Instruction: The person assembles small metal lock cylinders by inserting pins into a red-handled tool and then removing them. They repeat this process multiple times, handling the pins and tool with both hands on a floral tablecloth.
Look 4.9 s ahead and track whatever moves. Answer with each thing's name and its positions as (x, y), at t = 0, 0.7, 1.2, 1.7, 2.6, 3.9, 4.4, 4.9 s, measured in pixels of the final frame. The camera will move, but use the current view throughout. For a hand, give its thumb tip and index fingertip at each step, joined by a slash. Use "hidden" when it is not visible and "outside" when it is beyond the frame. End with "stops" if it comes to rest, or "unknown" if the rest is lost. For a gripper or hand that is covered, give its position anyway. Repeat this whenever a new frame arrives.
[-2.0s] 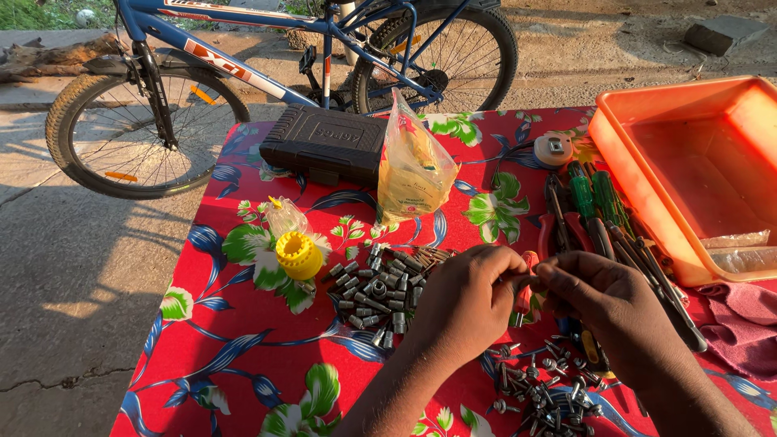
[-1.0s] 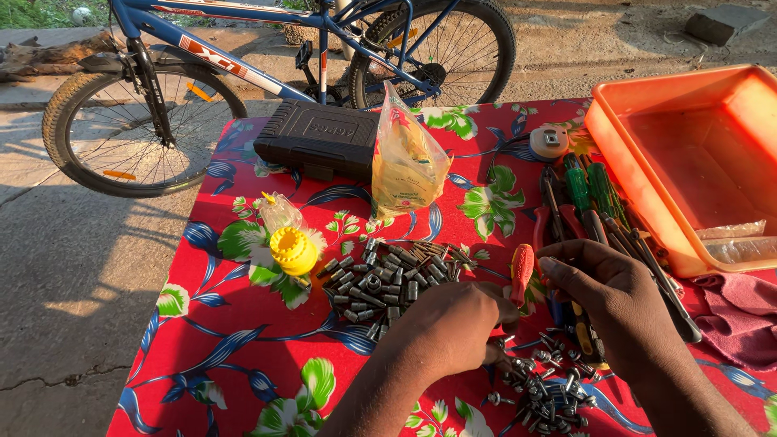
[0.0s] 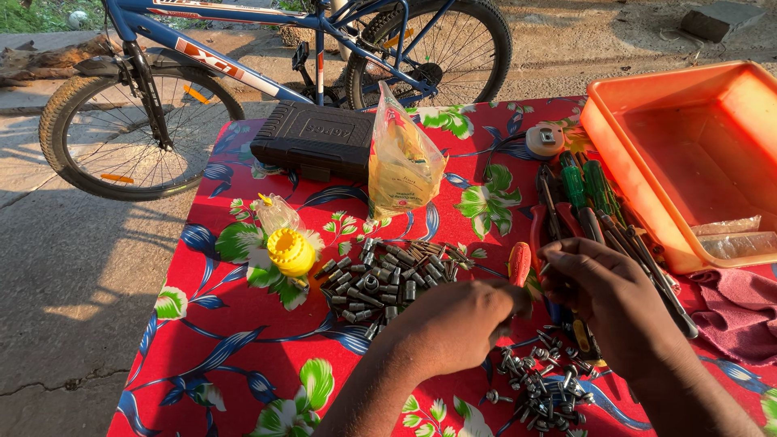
small metal bolt: (543, 257) (528, 266) (524, 263) (522, 263) (522, 266) (528, 267) (527, 267) (532, 276)
left hand: (503, 335)/(509, 314) (515, 263)/(520, 257) (515, 262)/(510, 271) (510, 258)/(512, 269) (516, 272)/(516, 276) (515, 272)/(514, 275) (515, 281)/(517, 275) (524, 288)/(519, 284)
right hand: (567, 255)/(547, 257) (524, 276)/(524, 278) (529, 268)/(525, 274) (536, 270)/(532, 268) (530, 271)/(527, 279) (548, 266)/(536, 275) (542, 269)/(535, 283) (547, 250)/(536, 298)

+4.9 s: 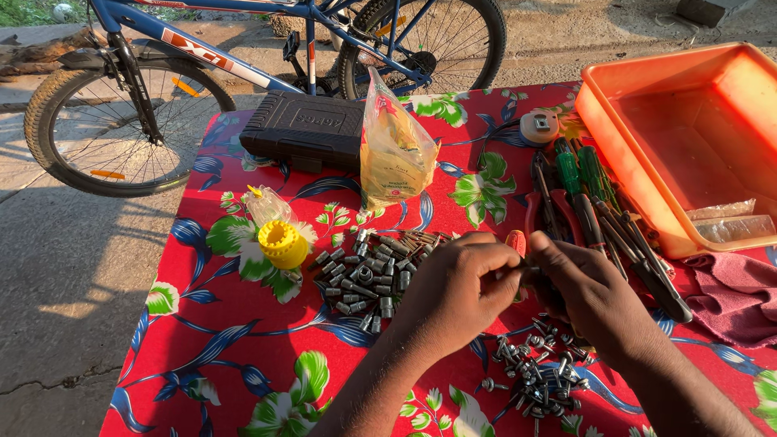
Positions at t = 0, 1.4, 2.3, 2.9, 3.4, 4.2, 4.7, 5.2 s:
left hand: (517, 277)/(512, 273) (445, 204)/(437, 219) (436, 198)/(438, 206) (453, 201)/(446, 205) (451, 194)/(438, 208) (455, 208)/(439, 226) (469, 220)/(455, 239) (504, 286)/(460, 274)
right hand: (540, 238)/(529, 287) (504, 274)/(496, 269) (509, 257)/(509, 228) (502, 378)/(496, 356) (495, 378)/(497, 357) (478, 329)/(476, 311) (500, 319)/(491, 299) (538, 221)/(533, 218)

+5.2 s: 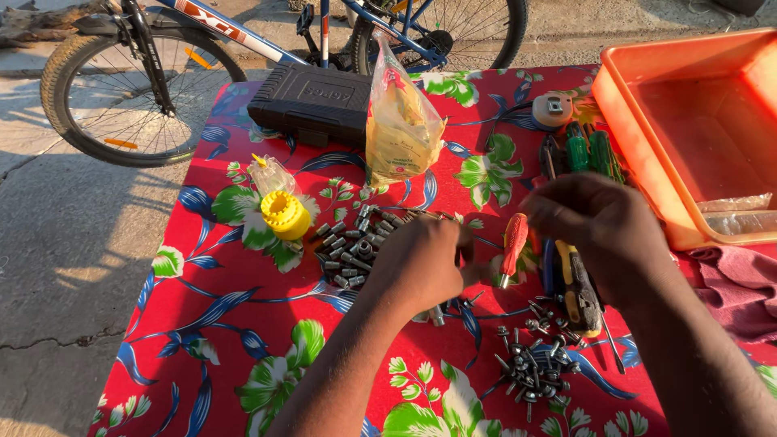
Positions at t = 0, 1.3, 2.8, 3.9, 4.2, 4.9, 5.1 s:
small metal bolt: (475, 299) (488, 223) hidden hidden hidden hidden hidden
left hand: (498, 274)/(457, 261) (472, 227)/(486, 213) (465, 230)/(436, 147) (474, 221)/(437, 154) (474, 225)/(456, 183) (479, 232)/(461, 218) (485, 235)/(465, 222)
right hand: (536, 211)/(532, 210) (492, 240)/(502, 226) (464, 102)/(483, 101) (495, 226)/(498, 196) (541, 384)/(486, 297) (504, 381)/(492, 364) (511, 362)/(495, 346)

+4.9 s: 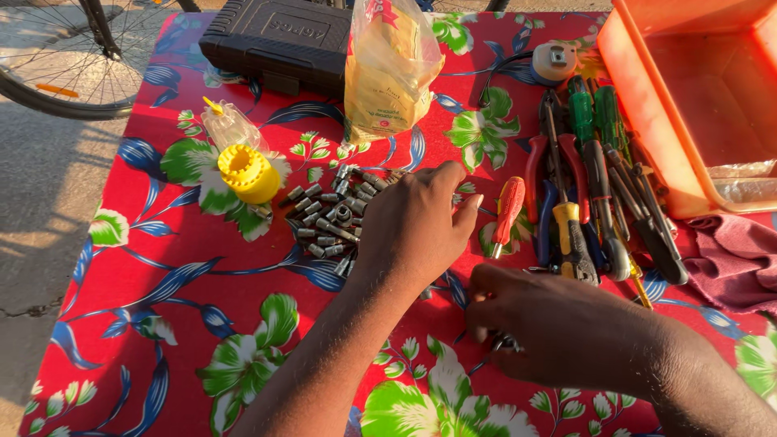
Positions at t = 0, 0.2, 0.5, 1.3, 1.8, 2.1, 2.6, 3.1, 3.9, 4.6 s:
left hand: (476, 199)/(456, 184) (482, 203)/(460, 188) (494, 225)/(471, 210) (482, 256)/(492, 233) (512, 248)/(489, 233) (532, 239)/(508, 221) (493, 202)/(479, 195) (493, 205)/(478, 199) (500, 206)/(474, 201) (473, 196)/(468, 182)
right hand: (497, 357)/(485, 340) (505, 337)/(488, 321) (509, 323)/(482, 301) (499, 281)/(501, 264) (525, 236)/(528, 223) (526, 211)/(528, 195) (503, 271)/(514, 251) (480, 281)/(500, 257) (579, 159)/(546, 167) (512, 199)/(503, 204)

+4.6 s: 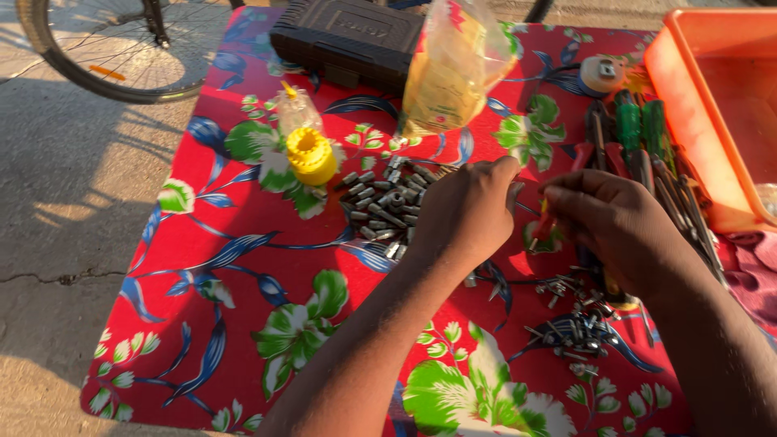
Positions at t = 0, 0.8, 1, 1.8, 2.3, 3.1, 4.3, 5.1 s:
left hand: (514, 188)/(509, 175) (529, 184)/(511, 161) (527, 186)/(509, 166) (521, 174)/(505, 173) (516, 176)/(502, 170) (543, 198)/(524, 195) (556, 292)/(543, 269) (563, 215)/(553, 203)
right hand: (550, 193)/(540, 199) (512, 309)/(514, 267) (518, 300)/(525, 277) (478, 10)/outside (571, 252)/(556, 217) (552, 273)/(547, 252) (606, 194)/(609, 186) (607, 186)/(568, 198)

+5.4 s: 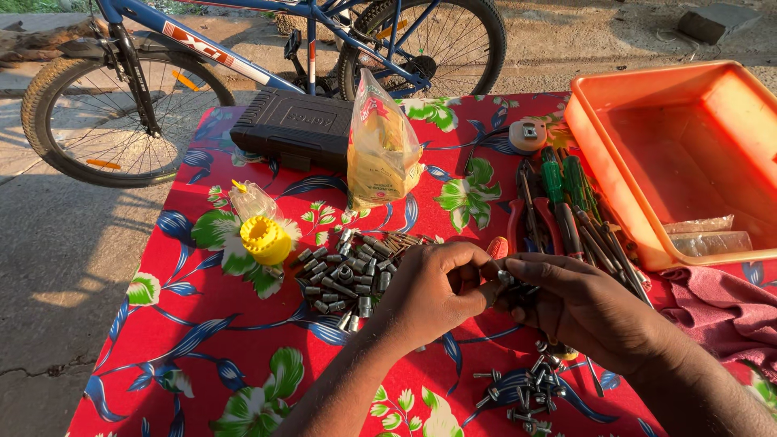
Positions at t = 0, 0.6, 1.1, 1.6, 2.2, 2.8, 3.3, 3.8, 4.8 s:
small metal bolt: hidden hidden hidden hidden hidden hidden hidden (538, 305) (525, 283)
left hand: (487, 292)/(490, 274) (457, 243)/(444, 255) (464, 252)/(451, 254) (507, 341)/(486, 317) (518, 335)/(505, 320) (483, 334)/(470, 315) (476, 343)/(466, 318) (477, 325)/(470, 306) (493, 314)/(472, 299)
right hand: (523, 265)/(497, 275) (473, 181)/(463, 190) (382, 119)/(378, 89) (527, 312)/(508, 284) (542, 308)/(530, 286) (579, 364)/(522, 333) (526, 392)/(506, 357) (541, 329)/(528, 306) (526, 295)/(522, 278)

